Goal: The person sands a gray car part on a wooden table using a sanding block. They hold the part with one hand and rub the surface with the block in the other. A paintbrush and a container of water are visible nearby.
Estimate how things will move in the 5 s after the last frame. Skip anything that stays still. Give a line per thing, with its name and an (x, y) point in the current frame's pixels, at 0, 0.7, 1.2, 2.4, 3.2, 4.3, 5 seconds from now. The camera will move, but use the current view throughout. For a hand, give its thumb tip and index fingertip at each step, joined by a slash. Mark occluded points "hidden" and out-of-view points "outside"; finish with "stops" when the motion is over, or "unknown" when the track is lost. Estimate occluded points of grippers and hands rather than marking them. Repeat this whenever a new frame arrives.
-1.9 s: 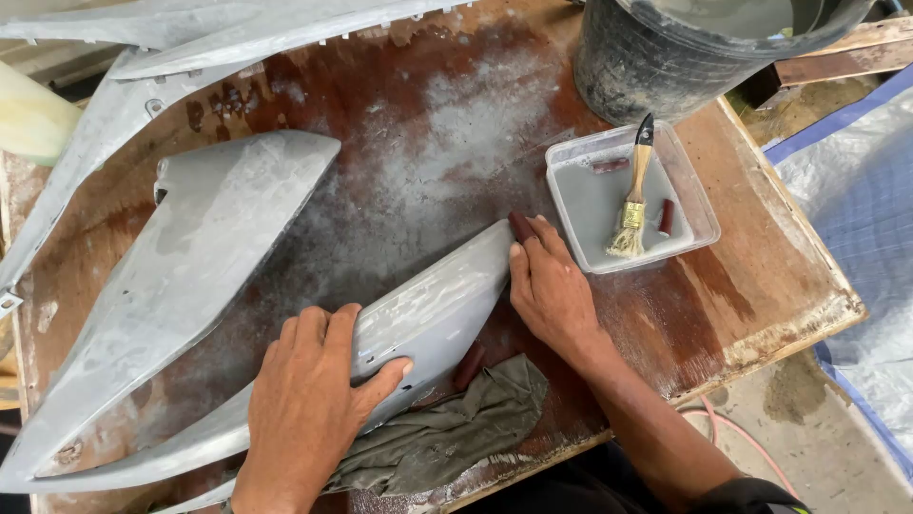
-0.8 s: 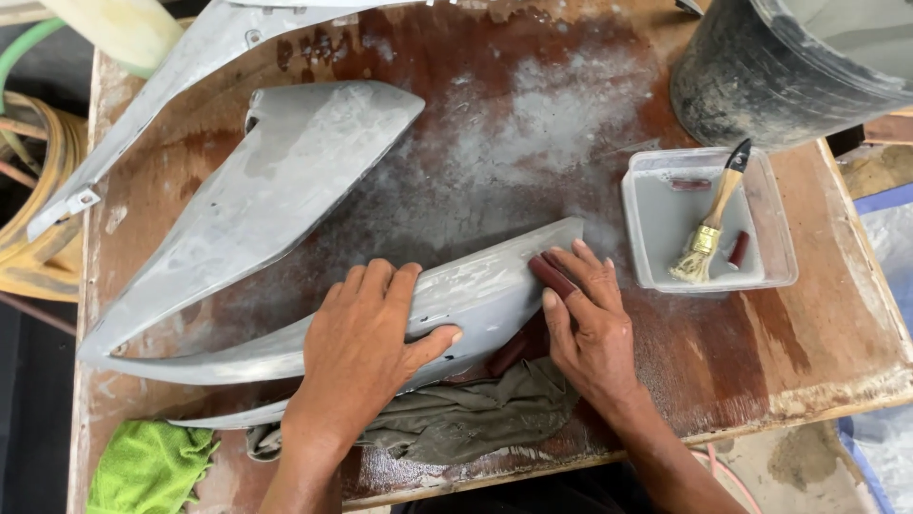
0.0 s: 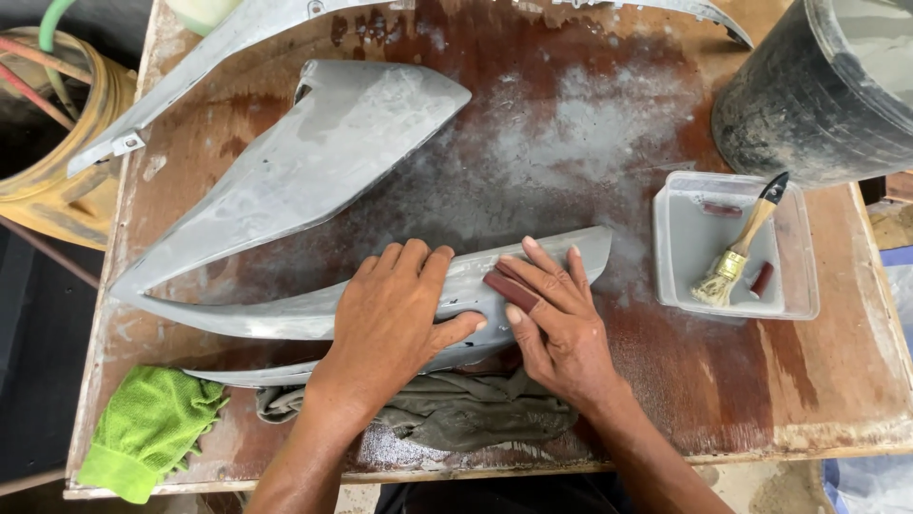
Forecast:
gray V-shaped plastic body panel: (445, 293) (390, 301) (390, 302) (368, 309) (378, 306) (391, 307) (405, 307)
maroon sandpaper roll: (511, 290) (459, 287) (444, 288) (406, 294) (464, 284) (438, 255) (492, 251)
left hand: (481, 317)/(440, 257) (413, 359)/(350, 272) (418, 360)/(356, 272) (410, 367)/(319, 238) (412, 364)/(314, 234) (416, 367)/(351, 275) (413, 364)/(368, 272)
right hand: (510, 309)/(493, 281) (462, 313)/(440, 283) (448, 313)/(430, 287) (416, 319)/(400, 305) (462, 310)/(450, 283) (434, 268)/(440, 278) (494, 274)/(484, 254)

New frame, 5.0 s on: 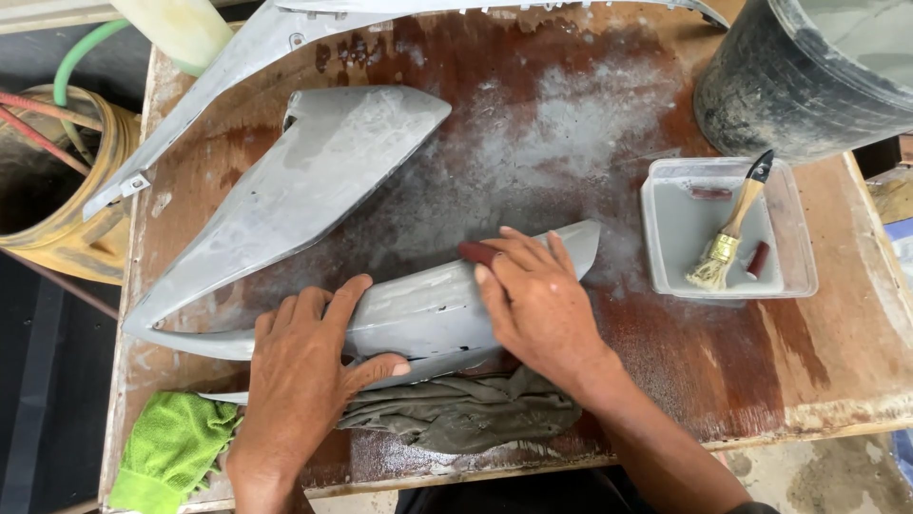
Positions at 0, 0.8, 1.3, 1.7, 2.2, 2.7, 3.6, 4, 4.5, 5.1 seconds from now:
gray V-shaped plastic body panel: (399, 314) (402, 317) (401, 315) (400, 315) (399, 315) (402, 312) (381, 320) (373, 323) (352, 323) (364, 323)
maroon sandpaper roll: (479, 253) (574, 226) (598, 216) (602, 219) (590, 233) (561, 255) (516, 287) (492, 289) (390, 320) (375, 321)
left hand: (409, 368)/(362, 283) (411, 371)/(354, 286) (411, 368)/(353, 287) (410, 371)/(352, 289) (405, 369)/(359, 282) (407, 367)/(360, 283) (412, 366)/(334, 272) (407, 376)/(316, 270) (397, 377)/(303, 265) (395, 366)/(322, 266)
right hand: (482, 275)/(473, 256) (579, 242)/(576, 239) (599, 234)/(604, 236) (597, 237)/(599, 233) (586, 256)/(591, 260) (557, 281)/(549, 274) (515, 310)/(508, 304) (492, 308)/(483, 304) (392, 346)/(382, 325) (378, 349)/(362, 320)

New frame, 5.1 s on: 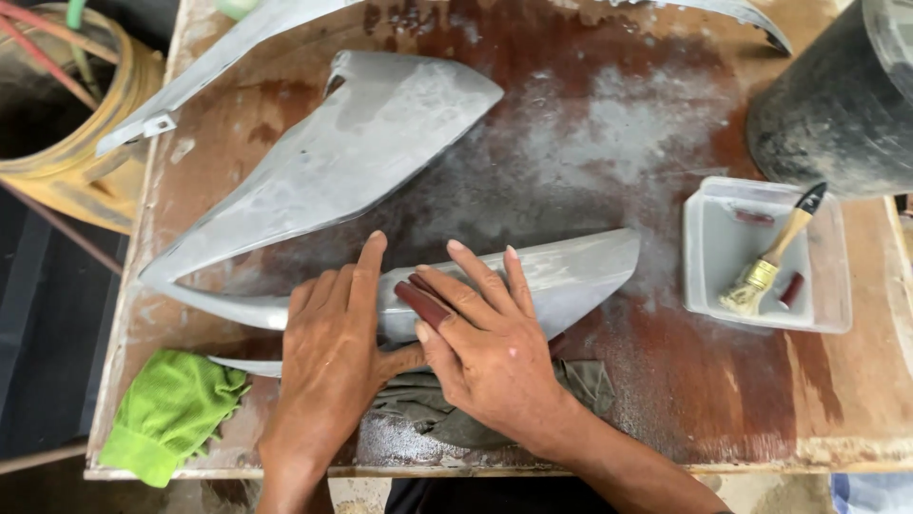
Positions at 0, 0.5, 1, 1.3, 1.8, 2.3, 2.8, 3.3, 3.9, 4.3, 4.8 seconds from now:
gray V-shaped plastic body panel: (407, 303) (438, 304) (450, 302) (466, 294) (474, 290) (473, 297) (478, 296) (483, 297) (478, 296) (456, 288) (477, 260)
maroon sandpaper roll: (422, 303) (614, 273) (625, 269) (600, 270) (617, 266) (633, 257) (636, 279) (629, 288) (567, 307) (617, 291) (554, 274)
left hand: (430, 351)/(373, 239) (448, 357)/(408, 264) (455, 356)/(420, 266) (506, 350)/(480, 262) (518, 342)/(542, 264) (518, 349)/(552, 272) (520, 347)/(554, 272) (525, 349)/(549, 262) (524, 347)/(542, 258) (468, 333)/(427, 238) (500, 294)/(455, 219)
right hand: (422, 332)/(409, 300) (606, 293)/(600, 268) (615, 289)/(612, 274) (592, 293)/(591, 264) (609, 290)/(609, 260) (628, 278)/(616, 280) (625, 307)/(616, 310) (600, 316)/(631, 274) (535, 339)/(566, 285) (573, 321)/(619, 276) (522, 313)/(552, 255)

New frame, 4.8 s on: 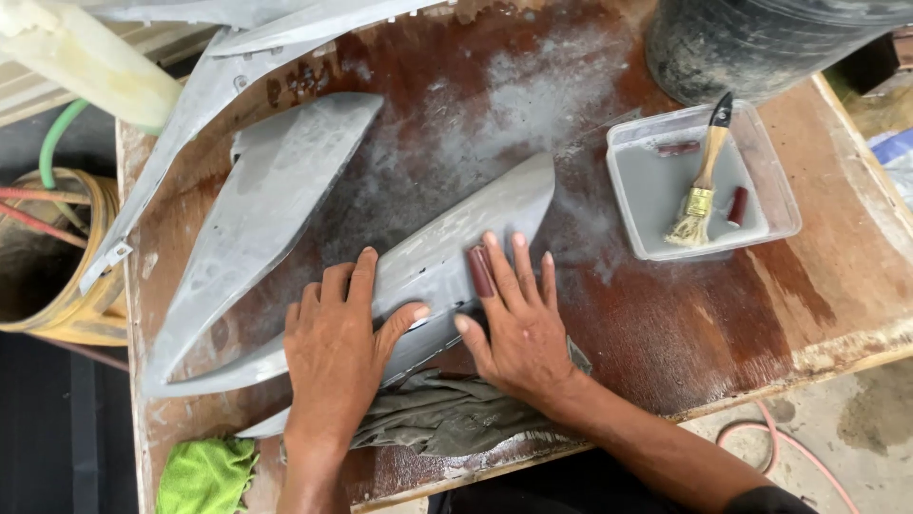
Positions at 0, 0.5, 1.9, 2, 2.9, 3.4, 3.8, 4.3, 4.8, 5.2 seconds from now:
gray V-shaped plastic body panel: (397, 286) (409, 277) stops
maroon sandpaper roll: (482, 271) (500, 250) (501, 248) (526, 222) (517, 224) (515, 245) (518, 255) (535, 236) (534, 228) (546, 201)
left hand: (426, 309)/(366, 255) (435, 288)/(386, 242) (437, 286)/(387, 242) (436, 286)/(386, 244) (437, 287)/(386, 244) (437, 287)/(387, 244) (439, 289)/(387, 244) (440, 286)/(387, 243) (444, 294)/(387, 248) (443, 294)/(386, 248)
right hand: (462, 318)/(477, 253) (476, 297)/(503, 231) (474, 297)/(504, 226) (495, 262)/(524, 209) (488, 264)/(519, 202) (486, 289)/(519, 223) (481, 300)/(521, 238) (489, 278)/(537, 221) (496, 271)/(535, 215) (516, 240)/(547, 186)

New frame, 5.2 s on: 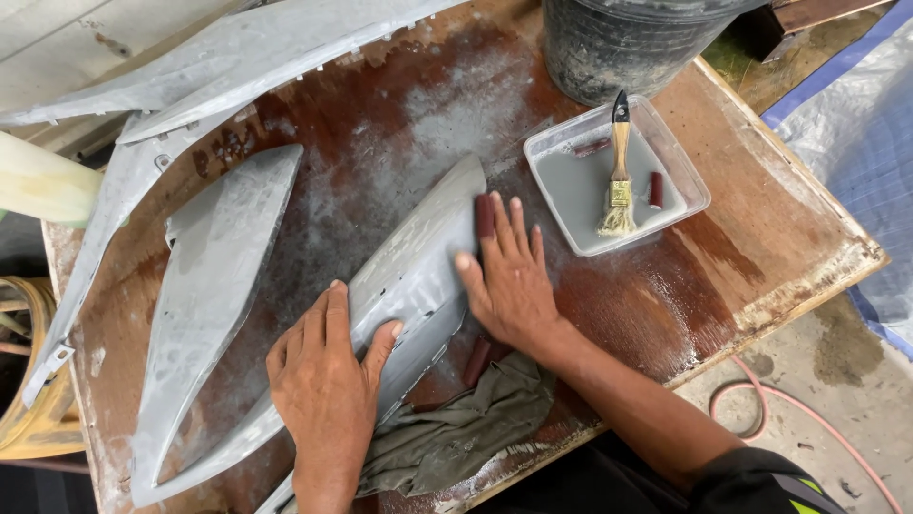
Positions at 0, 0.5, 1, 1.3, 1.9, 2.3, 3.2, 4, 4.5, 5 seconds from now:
gray V-shaped plastic body panel: (367, 313) (367, 311) (368, 311) (369, 312) (367, 312) (367, 311) (364, 324) (362, 335) stops
maroon sandpaper roll: (485, 216) (465, 237) (476, 208) (473, 215) (487, 241) (485, 265) (450, 292) (435, 293) (426, 289) (409, 306)
left hand: (400, 324)/(335, 291) (398, 319)/(335, 289) (401, 323)/(336, 291) (401, 324)/(338, 291) (401, 321)/(335, 292) (401, 319)/(337, 291) (380, 316)/(336, 290) (359, 327)/(338, 292) stops
right hand: (464, 258)/(484, 201) (446, 284)/(463, 222) (461, 248)/(469, 217) (453, 257)/(467, 202) (452, 287)/(486, 231) (448, 312)/(483, 262) (430, 348)/(448, 277) (428, 343)/(423, 278) (420, 338)/(413, 275) (410, 356)/(396, 293)

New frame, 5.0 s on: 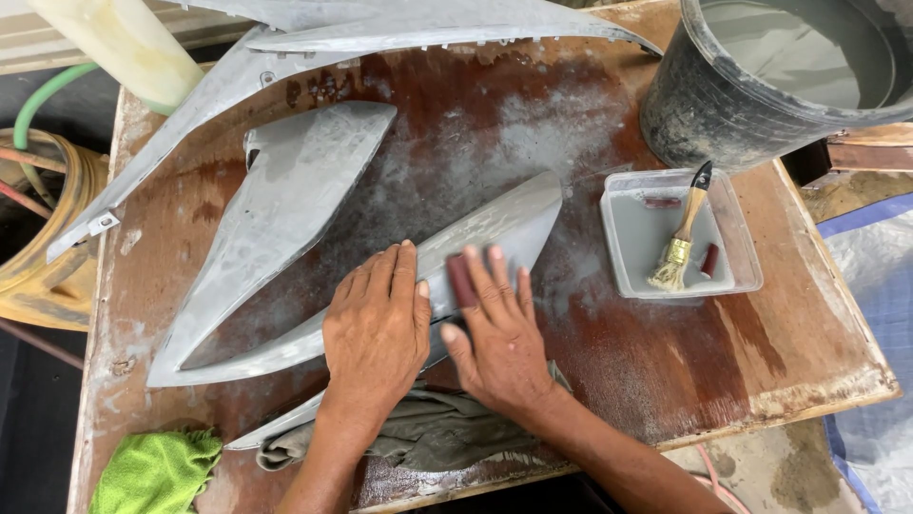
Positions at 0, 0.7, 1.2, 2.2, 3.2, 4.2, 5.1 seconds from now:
maroon sandpaper roll: (462, 280) (520, 244) (527, 239) (535, 249) (638, 224) (662, 212) (448, 288)
left hand: (422, 279)/(407, 242) (423, 277)/(409, 240) (423, 279)/(407, 243) (448, 288)/(409, 245) (561, 302)/(558, 244) (643, 257)/(627, 225) (362, 284)/(350, 263)
right hand: (448, 326)/(453, 265) (495, 285)/(517, 229) (501, 276)/(528, 225) (497, 287)/(539, 239) (610, 265)/(623, 222) (661, 239)/(672, 248) (453, 331)/(431, 274)

